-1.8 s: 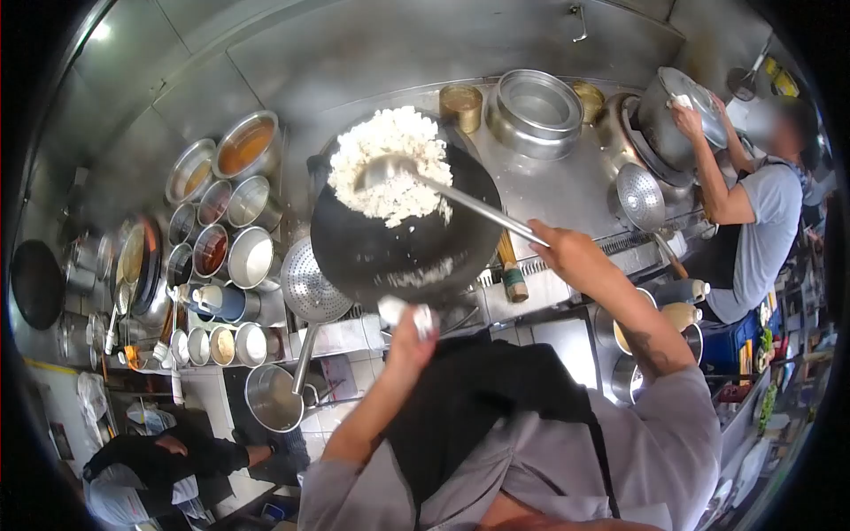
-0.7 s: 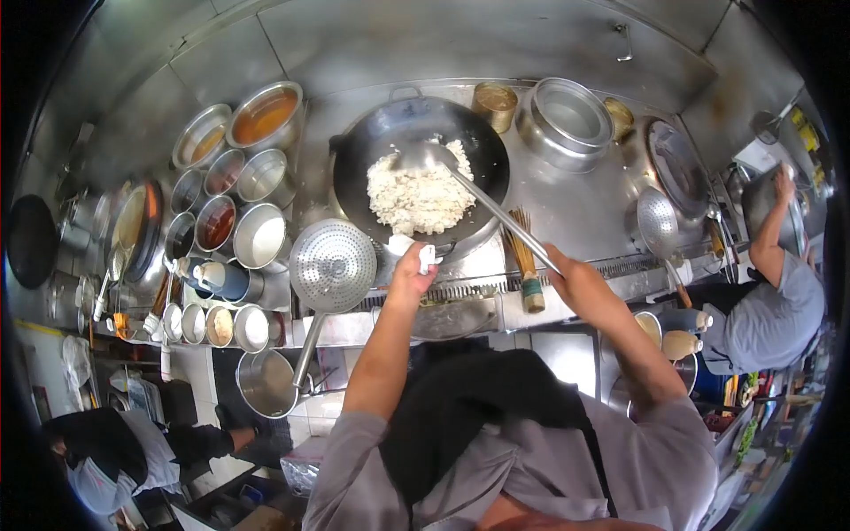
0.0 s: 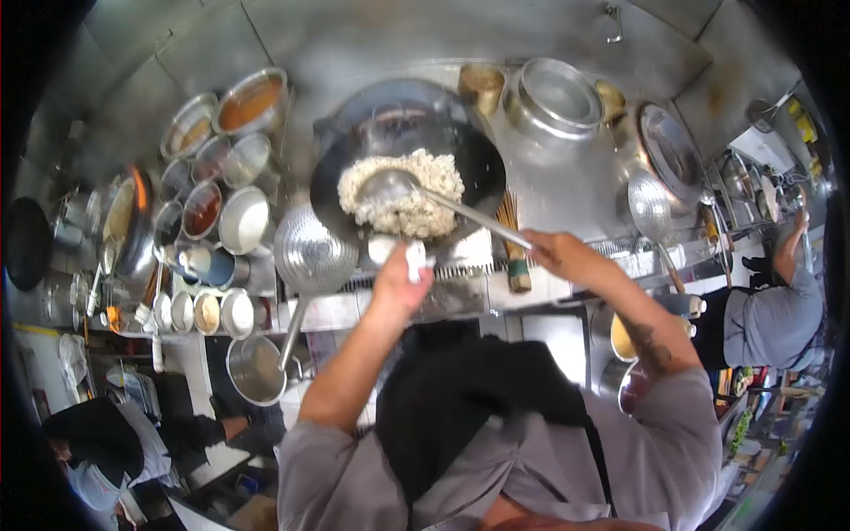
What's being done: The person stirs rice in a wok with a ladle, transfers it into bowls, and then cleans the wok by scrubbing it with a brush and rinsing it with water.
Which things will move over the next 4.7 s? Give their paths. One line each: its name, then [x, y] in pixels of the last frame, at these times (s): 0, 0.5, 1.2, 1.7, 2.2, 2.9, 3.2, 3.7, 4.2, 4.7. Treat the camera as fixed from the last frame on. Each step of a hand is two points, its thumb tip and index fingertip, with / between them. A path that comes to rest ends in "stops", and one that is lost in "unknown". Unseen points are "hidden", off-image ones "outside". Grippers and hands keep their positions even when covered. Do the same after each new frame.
black wok: [408, 183] [420, 193] [404, 152] [404, 158] [417, 206] [412, 182] [410, 175] [399, 151] [395, 154] [404, 153]
long-handled steel ladle: [452, 206] [468, 187] [476, 192] [462, 180] [464, 200] [462, 214] [470, 153] [441, 165] [445, 188] [461, 197]
white cloth: [402, 255] [415, 304] [396, 231] [399, 233] [411, 317] [397, 251] [391, 253] [394, 231] [393, 231] [339, 355]
left hand: [404, 233]/[409, 235] [422, 292]/[426, 295] [405, 222]/[405, 224] [409, 228]/[410, 228] [413, 288]/[422, 289] [399, 233]/[409, 237] [395, 247]/[404, 251] [403, 224]/[402, 224] [396, 218]/[402, 223] [343, 343]/[343, 345]
right hand: [531, 250]/[524, 237] [539, 243]/[536, 221] [545, 242]/[540, 223] [527, 216]/[523, 205] [534, 228]/[532, 215] [540, 249]/[537, 244] [547, 231]/[546, 206] [480, 213]/[479, 196] [518, 245]/[520, 220] [514, 238]/[509, 217]

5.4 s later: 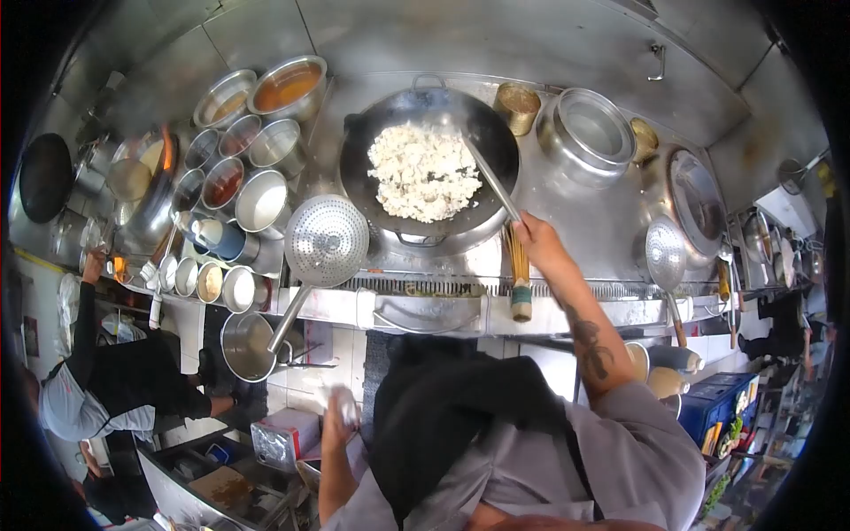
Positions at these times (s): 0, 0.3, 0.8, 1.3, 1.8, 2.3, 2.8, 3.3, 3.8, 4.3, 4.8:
black wok: [429, 162] [429, 162] [421, 161] [420, 173] [426, 191] [430, 160] stops
long-handled steel ladle: [489, 177] [466, 195] [474, 224] [464, 224] [472, 240] [481, 168] [443, 194] [456, 188] [494, 172] [498, 178] [502, 186]
white cloth: [343, 405] [365, 291] [407, 239] [409, 252] [404, 264] [406, 239] stops
left hand: [331, 394]/[348, 396] [346, 271]/[378, 275] [412, 223]/[417, 229] [412, 241]/[417, 243] [408, 255]/[415, 257] [414, 231]/[415, 234] [414, 228]/[421, 228] [415, 230]/[417, 230] stops
right hand: [513, 227]/[515, 219] [504, 247]/[503, 242] [517, 279]/[519, 257] [503, 279]/[504, 265] [531, 288]/[528, 284] [537, 267]/[542, 240] [487, 229]/[489, 209] [500, 239]/[501, 224] [519, 225]/[513, 229] [518, 223]/[514, 220] [522, 258]/[515, 253]

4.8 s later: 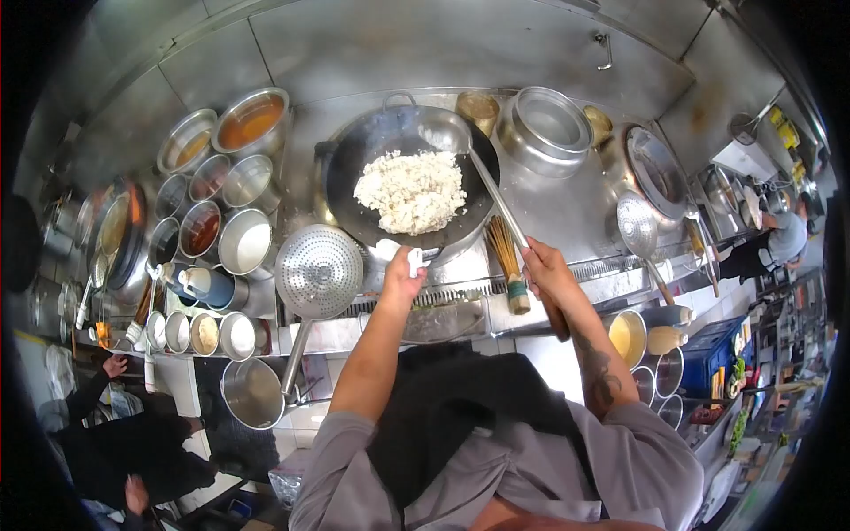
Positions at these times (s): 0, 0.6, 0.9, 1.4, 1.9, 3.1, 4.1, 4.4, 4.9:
black wok: [412, 178] [412, 182] [411, 201] [416, 207] [411, 179] stops
long-handled steel ladle: [493, 190] [469, 223] [469, 236] [474, 241] [478, 157] [479, 213] [471, 178] [473, 219] [473, 184]
white cloth: [402, 255] [402, 256] [411, 269] [405, 288] [398, 254] stops
left hand: [410, 245]/[409, 247] [408, 245]/[408, 248] [413, 257]/[418, 258] [408, 279]/[414, 284] [403, 244]/[405, 245] [404, 242]/[410, 247] stops
right hand: [523, 251]/[514, 249] [519, 266]/[519, 256] [524, 276]/[524, 269] [533, 277]/[531, 275] [513, 234]/[516, 216] [553, 261]/[545, 238] [494, 238]/[492, 229] [527, 275]/[520, 267] [513, 245]/[511, 232]

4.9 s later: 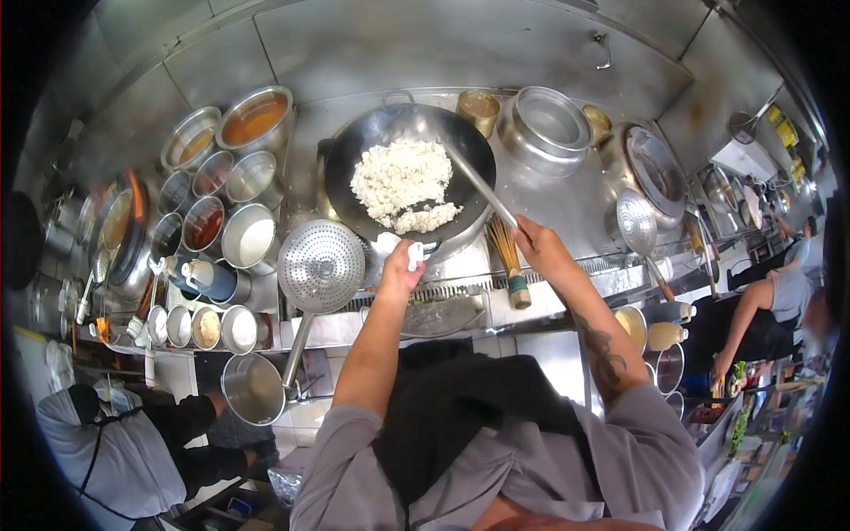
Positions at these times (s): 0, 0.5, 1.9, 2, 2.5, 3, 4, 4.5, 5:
black wok: [410, 175] [409, 175] [417, 199] [419, 212] [431, 217] [414, 174] stops
long-handled steel ladle: [474, 178] [457, 189] [485, 233] [487, 237] [471, 223] [460, 216] [469, 200] [473, 178] [462, 200]
white cloth: [404, 248] [405, 250] [418, 270] [422, 280] [418, 329] [401, 249] [385, 275] [373, 339] [405, 260]
left hand: [412, 239]/[410, 240] [412, 240]/[411, 241] [423, 255]/[426, 255] [426, 265]/[431, 265] [426, 317]/[429, 317] [407, 240]/[408, 242] [376, 256]/[393, 262] [349, 321]/[381, 325] [383, 243]/[407, 250]
right hand: [514, 236]/[512, 224] [495, 239]/[496, 228] [544, 272]/[545, 264] [559, 281]/[556, 276] [528, 268]/[527, 257] [509, 260]/[507, 237] [530, 256]/[525, 241] [514, 240]/[512, 231] [491, 234]/[489, 233]

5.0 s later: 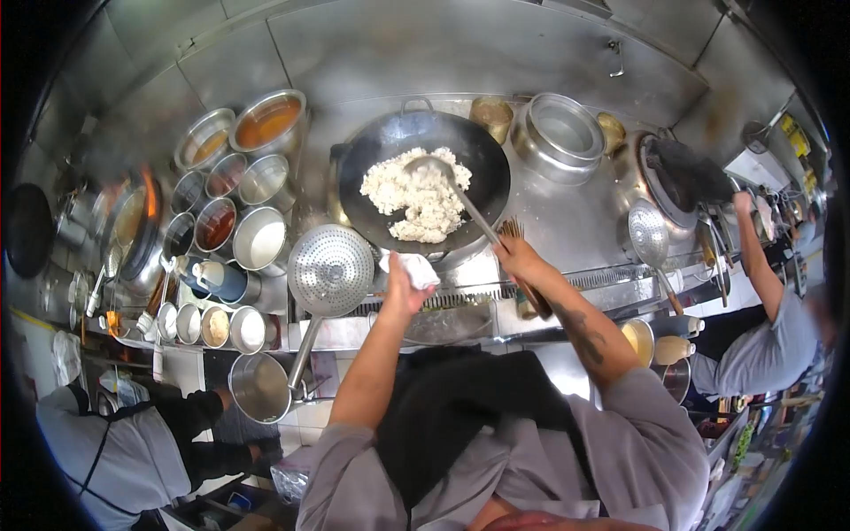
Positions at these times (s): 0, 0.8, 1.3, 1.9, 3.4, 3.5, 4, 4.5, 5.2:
black wok: [424, 182] [424, 181] [424, 195] [431, 218] [425, 181] stops
long-handled steel ladle: [471, 210] [493, 245] [476, 234] [474, 228] [463, 242] stops
white cloth: [413, 268] [410, 259] [416, 269] [420, 321] [354, 345] [357, 349] [340, 371] [342, 369] [415, 271]
left hand: [391, 251]/[415, 258] [415, 248]/[417, 251] [421, 260]/[424, 262] [426, 314]/[431, 317] [329, 332]/[357, 330] [334, 337]/[363, 334] [318, 362]/[342, 358] [320, 360]/[343, 354] [391, 254]/[417, 259]
right hand: [499, 244]/[497, 243] [549, 294]/[548, 281] [529, 284]/[528, 275] [529, 274]/[530, 260] [502, 200]/[505, 197] [489, 199]/[494, 197] [450, 196]/[446, 193] [535, 177]/[532, 177] [518, 296]/[520, 283]

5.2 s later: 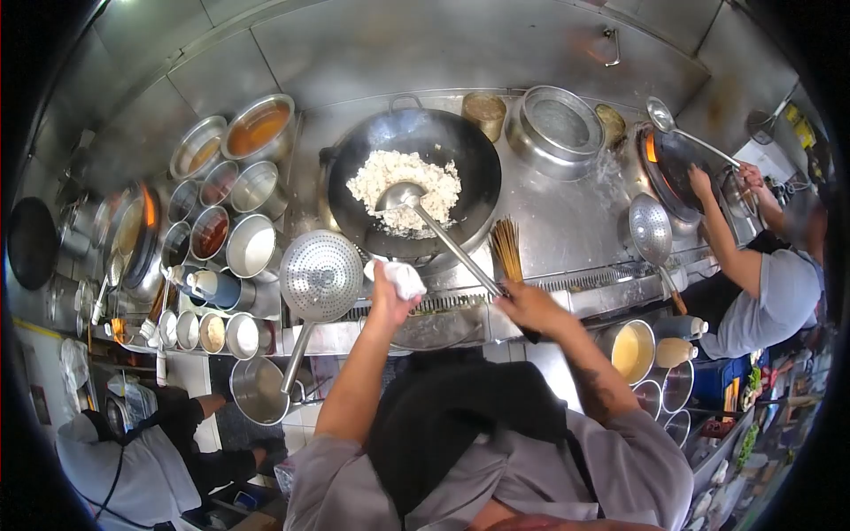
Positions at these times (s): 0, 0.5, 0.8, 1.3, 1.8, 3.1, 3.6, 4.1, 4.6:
long-handled steel ladle: [452, 246] [456, 236] [437, 216] [446, 204] [450, 205] [441, 201] [436, 179] [488, 140] [466, 176]
white cloth: [400, 277] [419, 300] [461, 257] [476, 235] [458, 199] [447, 202] [460, 211] [431, 258] [412, 268]
left hand: [375, 261]/[403, 265] [407, 282]/[428, 288] [476, 252]/[473, 248] [490, 236]/[493, 237] [473, 198]/[474, 194] [463, 204]/[459, 200] [476, 220]/[480, 215] [439, 256]/[441, 247] [388, 250]/[412, 254]
right hand: [505, 302]/[508, 289] [497, 322]/[505, 324] [479, 310]/[484, 306] [507, 324]/[514, 328] [516, 359]/[520, 351] [502, 344]/[510, 339] [490, 340]/[491, 336] [505, 275]/[507, 264] [478, 231]/[483, 213]

